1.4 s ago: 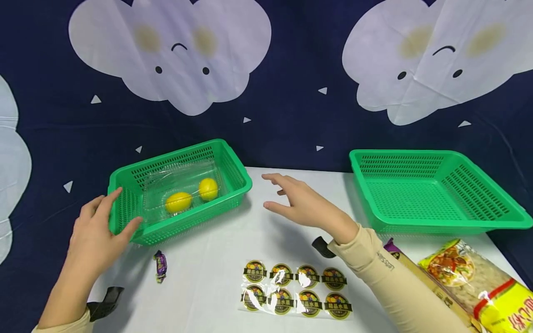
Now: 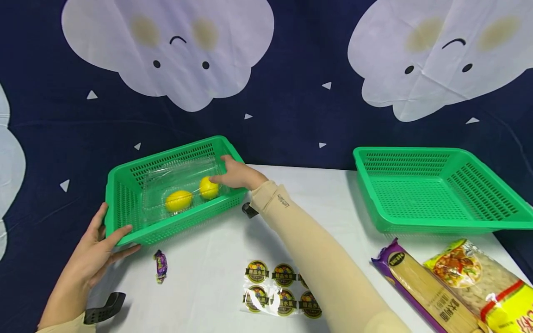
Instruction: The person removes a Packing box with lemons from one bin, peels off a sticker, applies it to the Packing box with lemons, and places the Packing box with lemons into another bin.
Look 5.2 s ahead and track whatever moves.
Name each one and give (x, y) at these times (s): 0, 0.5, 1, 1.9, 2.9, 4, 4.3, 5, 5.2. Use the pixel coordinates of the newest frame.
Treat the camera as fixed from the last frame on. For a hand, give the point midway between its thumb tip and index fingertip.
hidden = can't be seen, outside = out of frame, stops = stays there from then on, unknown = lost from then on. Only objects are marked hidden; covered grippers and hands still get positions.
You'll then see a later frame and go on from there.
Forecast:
clear plastic box with two lemons: (182, 190) (182, 189) (181, 189) (179, 187) (198, 165) (274, 150) (292, 156) (312, 171) (311, 176)
right hand: (216, 166) (215, 170) (214, 181) (212, 177) (238, 166) (311, 151) (328, 158) (346, 174) (343, 179)

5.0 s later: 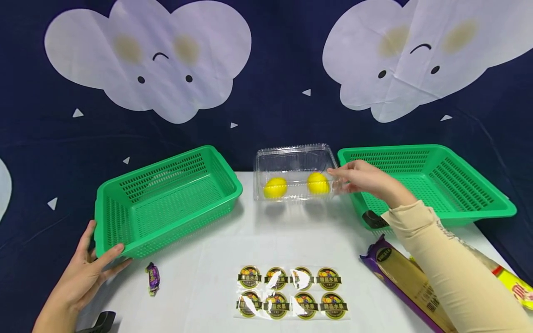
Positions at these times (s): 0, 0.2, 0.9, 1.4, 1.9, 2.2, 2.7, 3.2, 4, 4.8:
clear plastic box with two lemons: (296, 174) (294, 179) (290, 192) stops
left hand: (106, 234) (105, 235) (106, 234) (107, 235) (107, 234) (104, 234) (129, 234) (214, 267) (239, 286) (243, 284)
right hand: (330, 175) (327, 180) (324, 189) (325, 186) (325, 187) (325, 184) (312, 190) (283, 251) (276, 281) (274, 278)

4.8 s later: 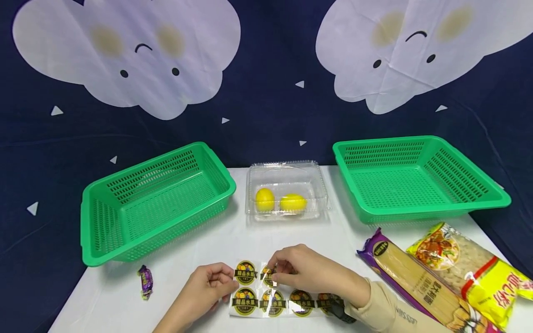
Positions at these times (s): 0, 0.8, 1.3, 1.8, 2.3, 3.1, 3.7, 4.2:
right hand: (270, 277) (243, 260) (238, 265) (238, 264) (239, 263) (241, 263) (243, 263) (249, 259)

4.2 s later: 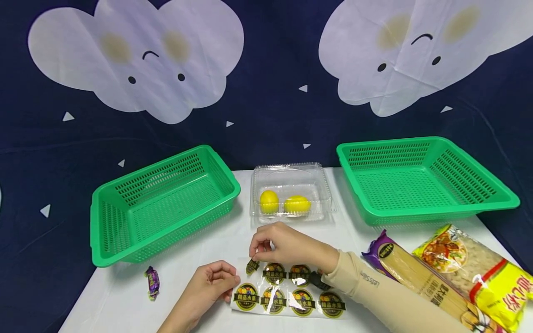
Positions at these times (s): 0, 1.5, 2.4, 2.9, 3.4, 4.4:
round black and gold sticker: (252, 266) (269, 243) (274, 237) (273, 222) (275, 206) (287, 201)
left hand: (240, 278) (259, 243) (269, 238) (266, 218) (267, 205) (274, 203)
right hand: (254, 260) (274, 238) (278, 231) (279, 220) (285, 218) (301, 208)

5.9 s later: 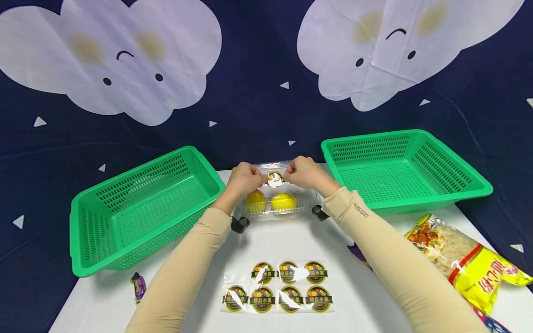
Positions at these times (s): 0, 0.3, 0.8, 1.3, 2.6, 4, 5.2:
left hand: (265, 181) (265, 182) (265, 183) (266, 183) (266, 189) (248, 229) (239, 195)
right hand: (290, 181) (290, 182) (290, 182) (285, 180) (285, 194) (319, 227) (399, 198)

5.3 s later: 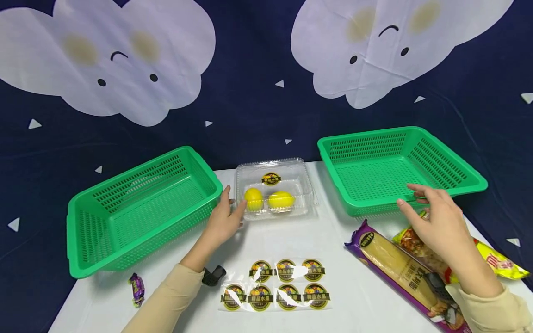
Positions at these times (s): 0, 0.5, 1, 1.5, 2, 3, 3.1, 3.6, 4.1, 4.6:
clear plastic box with two lemons: (274, 190) (274, 190) (275, 189) (281, 190) (282, 183) (299, 157) (306, 153) (353, 148) (387, 146) (394, 151)
round black and gold sticker: (271, 179) (271, 179) (271, 179) (277, 180) (278, 174) (294, 146) (300, 143) (348, 137) (380, 134) (389, 139)
left hand: (237, 193) (240, 194) (243, 199) (246, 198) (246, 194) (258, 166) (264, 162) (317, 156) (345, 151) (350, 155)
right hand: (405, 195) (433, 201) (427, 201) unknown

